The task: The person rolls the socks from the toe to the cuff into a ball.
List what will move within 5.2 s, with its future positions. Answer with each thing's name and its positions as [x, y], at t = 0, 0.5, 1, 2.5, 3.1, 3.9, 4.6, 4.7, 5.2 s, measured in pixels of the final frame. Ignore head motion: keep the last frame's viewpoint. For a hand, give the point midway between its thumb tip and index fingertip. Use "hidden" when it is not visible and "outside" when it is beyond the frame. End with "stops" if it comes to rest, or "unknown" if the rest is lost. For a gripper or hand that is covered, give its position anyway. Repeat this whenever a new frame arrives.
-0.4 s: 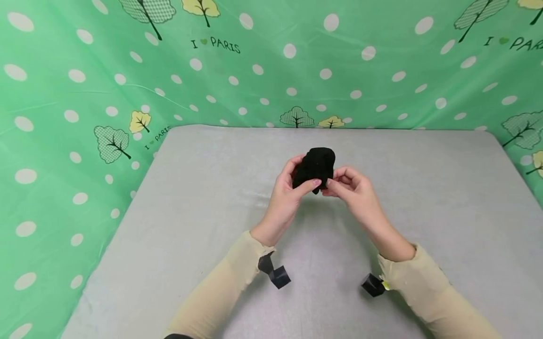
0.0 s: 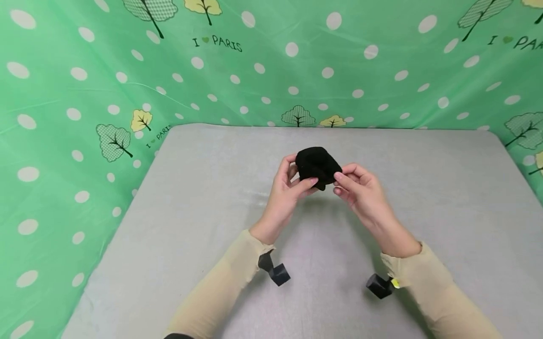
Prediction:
black rolled socks: [317, 167] [316, 163] [322, 172] [304, 160] [307, 160] [312, 157] [319, 164] [319, 164] [313, 162]
left hand: [309, 168] [302, 167] [313, 175] [300, 158] [302, 167] [301, 165] [317, 162] [318, 162] [312, 156]
right hand: [336, 174] [339, 173] [330, 180] [317, 180] [321, 178] [326, 175] [335, 162] [336, 162] [328, 173]

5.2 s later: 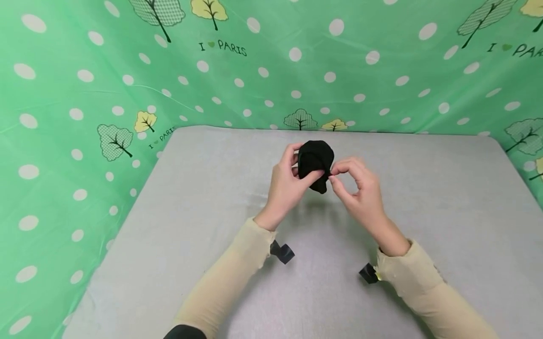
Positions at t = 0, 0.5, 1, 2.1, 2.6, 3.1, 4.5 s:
black rolled socks: [316, 164] [318, 165] [321, 161] [321, 161] [320, 160] [315, 162] [338, 175]
left hand: [314, 158] [318, 166] [314, 160] [314, 159] [315, 161] [309, 159] [320, 182]
right hand: [330, 174] [336, 169] [337, 170] [330, 182] [331, 181] [324, 190] [339, 169]

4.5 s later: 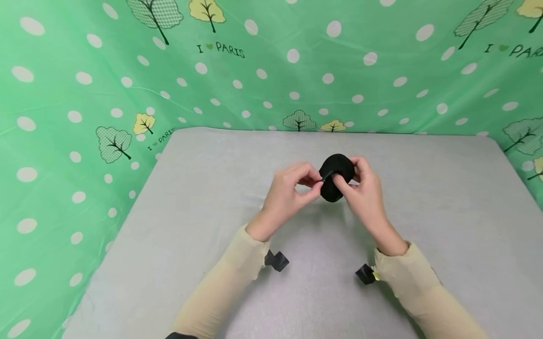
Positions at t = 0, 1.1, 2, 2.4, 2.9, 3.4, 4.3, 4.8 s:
black rolled socks: [336, 176] [338, 178] [324, 177] [320, 180] [315, 176] [322, 180] [318, 182] [318, 184]
left hand: [318, 183] [314, 181] [316, 176] [314, 175] [310, 171] [318, 181] [314, 176] [315, 175]
right hand: [337, 170] [337, 170] [331, 172] [332, 185] [332, 190] [333, 186] [329, 194] [329, 198]

